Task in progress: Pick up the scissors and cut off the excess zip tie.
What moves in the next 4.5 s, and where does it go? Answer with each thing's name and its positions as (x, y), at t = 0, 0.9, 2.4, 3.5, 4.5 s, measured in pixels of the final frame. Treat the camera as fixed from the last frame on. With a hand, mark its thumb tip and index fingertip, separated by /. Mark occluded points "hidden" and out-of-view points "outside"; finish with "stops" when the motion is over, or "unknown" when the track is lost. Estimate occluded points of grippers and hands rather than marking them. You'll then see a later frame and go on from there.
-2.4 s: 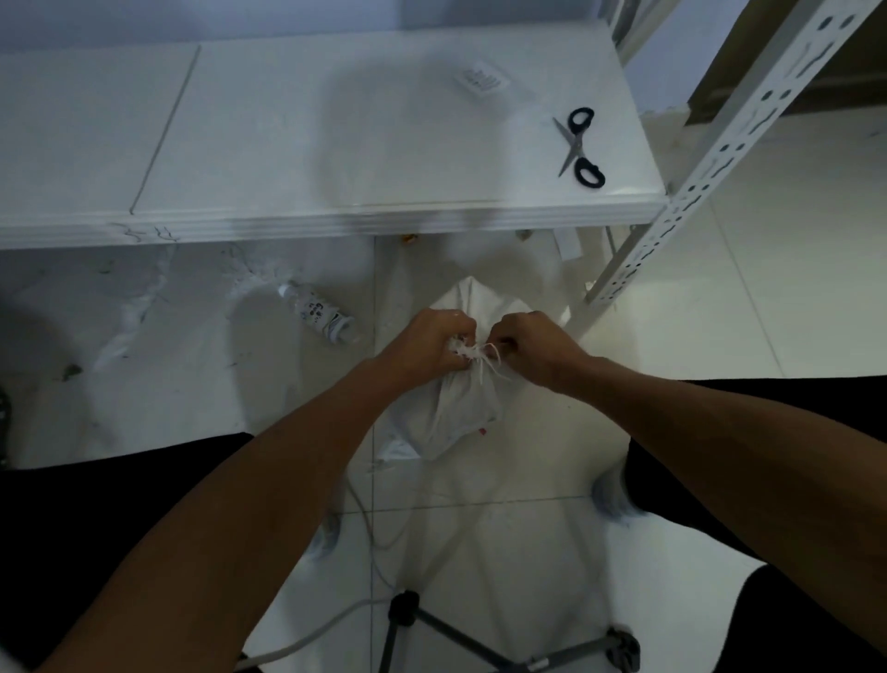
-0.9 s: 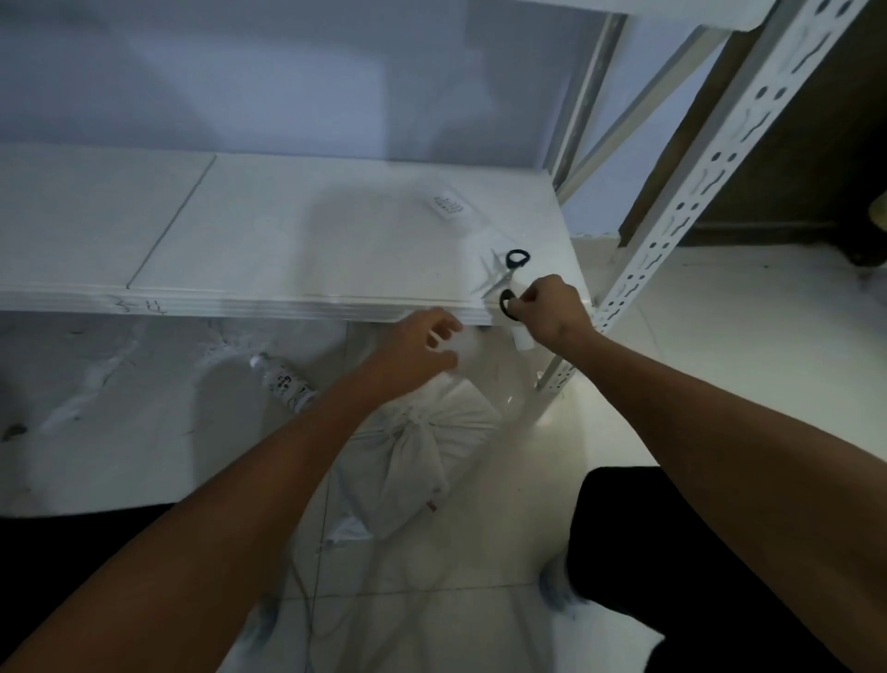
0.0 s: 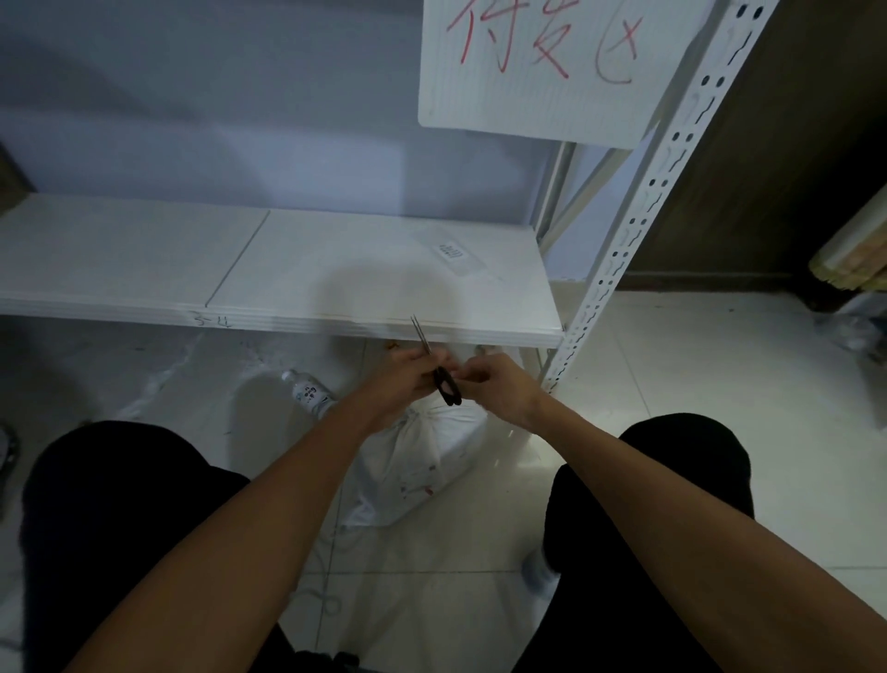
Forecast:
black-handled scissors: (438, 372) (472, 414) (447, 439) (457, 411) (443, 356)
left hand: (444, 355)/(455, 360) (430, 425)/(433, 410) (416, 409)/(417, 402) (412, 404)/(403, 399) (440, 335)/(438, 334)
right hand: (449, 384)/(457, 385) (460, 432)/(470, 445) (445, 451)/(467, 456) (439, 414)/(457, 428) (458, 367)/(459, 366)

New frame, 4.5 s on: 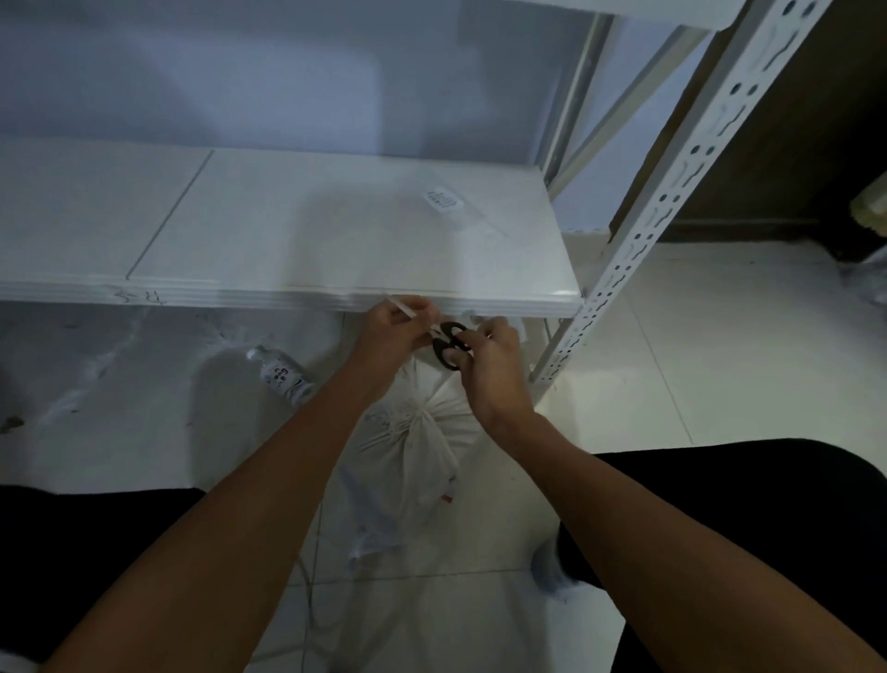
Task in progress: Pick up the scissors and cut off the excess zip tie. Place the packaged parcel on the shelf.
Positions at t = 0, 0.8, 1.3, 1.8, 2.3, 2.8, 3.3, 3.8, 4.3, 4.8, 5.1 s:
black-handled scissors: (438, 336) (488, 268) (478, 262) (489, 268) stops
white woven sack parcel: (409, 451) (409, 451) (409, 451) (409, 451) (409, 451) (412, 447) (412, 430) (418, 428) (422, 420) (438, 346) (457, 293)
left hand: (433, 313)/(432, 309) (435, 279)/(434, 272) (401, 302)/(404, 295) (373, 331)/(380, 324) (380, 417)/(370, 403) (412, 514)/(378, 418) (382, 497)/(373, 402) (344, 409)/(355, 412) (344, 408)/(357, 410) (327, 320)/(342, 327) (315, 229)/(325, 265)
right hand: (458, 352)/(459, 352) (485, 276)/(512, 268) (481, 282)/(486, 281) (450, 313)/(460, 309) (440, 383)/(451, 357) (440, 393)/(454, 360) (444, 387)/(466, 382) (483, 399)/(472, 402) (489, 394)/(468, 397) (537, 322)/(515, 324) (594, 230)/(555, 234)

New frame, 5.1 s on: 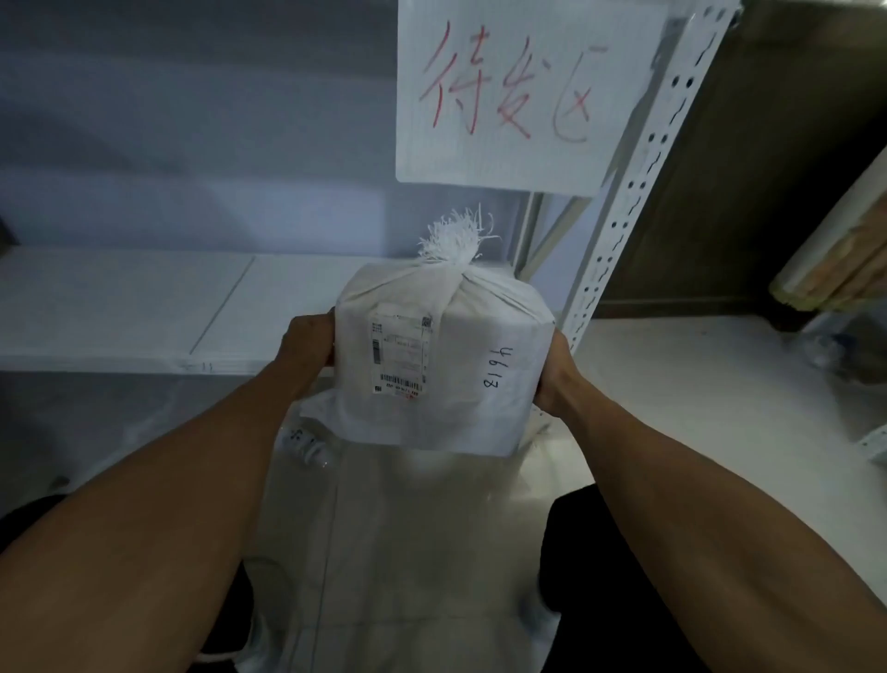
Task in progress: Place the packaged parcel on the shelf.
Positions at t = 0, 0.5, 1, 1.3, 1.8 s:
white woven sack parcel: (441, 358) (434, 294) (409, 292) (408, 244) (440, 225)
left hand: (345, 316)/(349, 339) (319, 234)/(327, 274) (305, 233)/(323, 242) (320, 187)/(340, 196) (379, 181)/(392, 192)
right hand: (526, 314)/(502, 316) (532, 224)/(504, 232) (491, 243)/(464, 246) (478, 199)/(453, 204) (499, 189)/(484, 194)

